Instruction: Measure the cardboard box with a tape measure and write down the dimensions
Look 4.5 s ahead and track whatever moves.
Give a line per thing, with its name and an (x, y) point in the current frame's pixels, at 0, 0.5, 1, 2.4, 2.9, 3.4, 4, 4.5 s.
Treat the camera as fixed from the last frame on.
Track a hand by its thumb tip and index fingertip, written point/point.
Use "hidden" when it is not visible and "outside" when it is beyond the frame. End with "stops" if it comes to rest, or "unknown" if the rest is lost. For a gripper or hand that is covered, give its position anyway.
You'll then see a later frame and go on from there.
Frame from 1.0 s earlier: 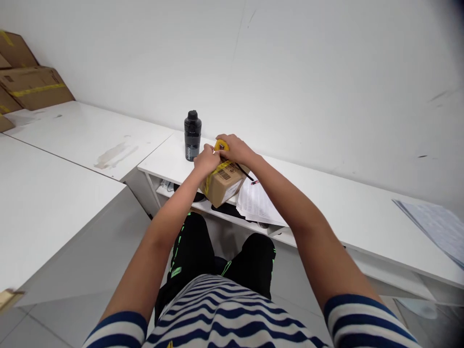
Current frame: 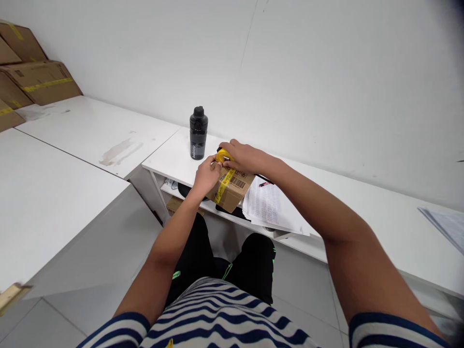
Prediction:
small cardboard box with yellow tape: (230, 186) (230, 186) (232, 178) (219, 189) (208, 171) (208, 174) stops
yellow tape measure: (224, 157) (232, 160) (270, 178) (247, 158) (206, 131) (188, 158) (191, 155) (218, 158)
left hand: (219, 162)/(222, 157) (219, 162)/(222, 155) (219, 161)/(221, 154) (201, 154)/(198, 154) (187, 151)/(189, 157) unknown
right hand: (225, 164)/(220, 150) (233, 167)/(228, 155) (269, 183)/(261, 170) (247, 153)/(254, 144) (205, 131)/(214, 119) (191, 161)/(182, 151) (194, 164)/(187, 145) (217, 166)/(216, 151)

